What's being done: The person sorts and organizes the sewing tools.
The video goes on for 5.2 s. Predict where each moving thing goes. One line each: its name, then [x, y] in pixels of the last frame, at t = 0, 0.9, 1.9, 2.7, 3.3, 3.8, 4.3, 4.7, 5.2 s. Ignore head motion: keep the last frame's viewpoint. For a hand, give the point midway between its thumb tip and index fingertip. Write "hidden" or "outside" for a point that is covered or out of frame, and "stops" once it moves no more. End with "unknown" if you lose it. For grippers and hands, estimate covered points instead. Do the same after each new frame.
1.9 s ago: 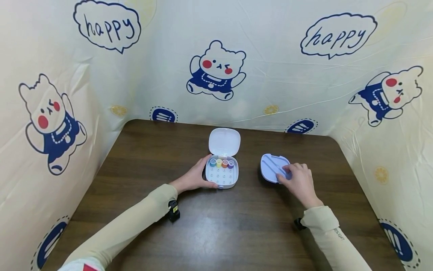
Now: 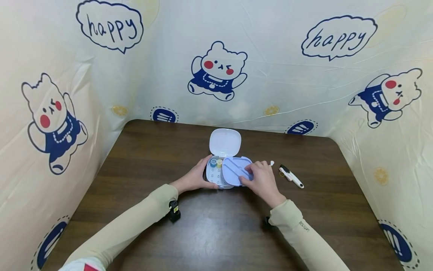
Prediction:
lavender plastic divider tray: [237, 171] [225, 170] stops
right hand: [237, 175] [224, 174] [221, 173] [220, 174] [220, 174] [220, 175] [222, 174] [230, 172] [244, 171]

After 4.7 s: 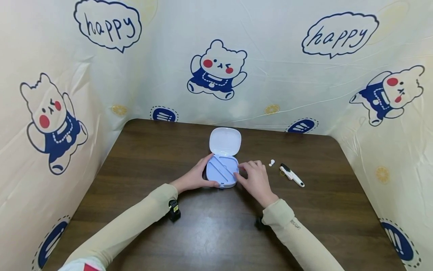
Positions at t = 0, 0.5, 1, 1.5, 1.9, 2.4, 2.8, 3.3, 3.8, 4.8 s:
metal thimble ring: [281, 172] [281, 172] [281, 173] [282, 173] [282, 173] [282, 173] [281, 173] [280, 174] [276, 173] [262, 173]
right hand: [231, 171] [244, 171] [257, 171] [273, 173] [279, 174] [278, 174] [277, 174] [276, 175] [272, 175] [259, 175]

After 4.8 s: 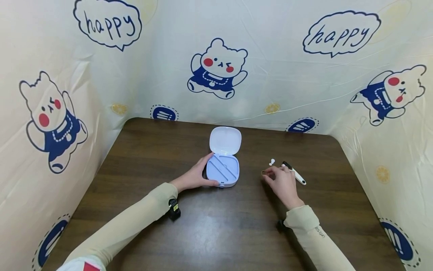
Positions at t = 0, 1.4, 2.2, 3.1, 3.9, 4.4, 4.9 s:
metal thimble ring: [262, 172] [237, 170] [225, 174] [222, 176] stops
right hand: [259, 175] [231, 172] [218, 176] [216, 179] [218, 178] [227, 175] [240, 176]

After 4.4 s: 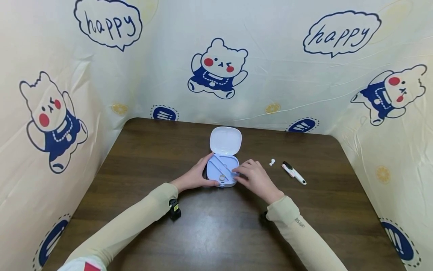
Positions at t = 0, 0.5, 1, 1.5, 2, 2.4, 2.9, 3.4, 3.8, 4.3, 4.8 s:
right hand: [227, 176] [240, 176] [253, 175] [270, 173] [281, 174] [285, 173] [287, 174] [287, 177] [286, 178] [285, 179] [283, 179]

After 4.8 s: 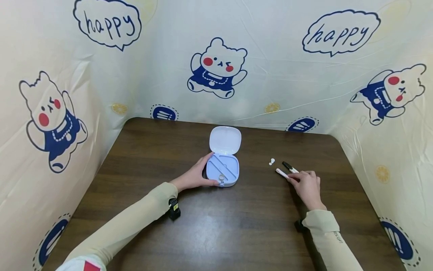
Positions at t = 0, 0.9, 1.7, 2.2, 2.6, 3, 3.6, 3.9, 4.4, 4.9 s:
small white needle tube: [283, 174] [274, 172] [263, 171] [255, 170] [248, 169] [241, 168] [227, 169] [221, 169] [216, 169] [214, 168]
right hand: [282, 178] [273, 176] [262, 175] [253, 174] [246, 173] [238, 172] [224, 173] [218, 174] [212, 173] [209, 173]

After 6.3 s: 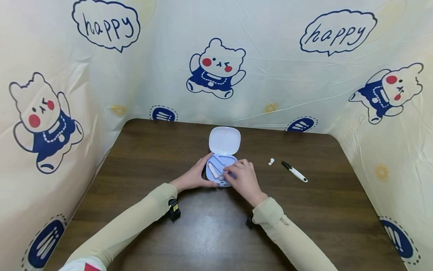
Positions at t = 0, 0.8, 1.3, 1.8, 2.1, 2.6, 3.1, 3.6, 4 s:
right hand: [217, 174] [234, 172] [248, 172] [262, 171] [273, 171] [288, 172] [296, 176] [298, 180] [297, 180]

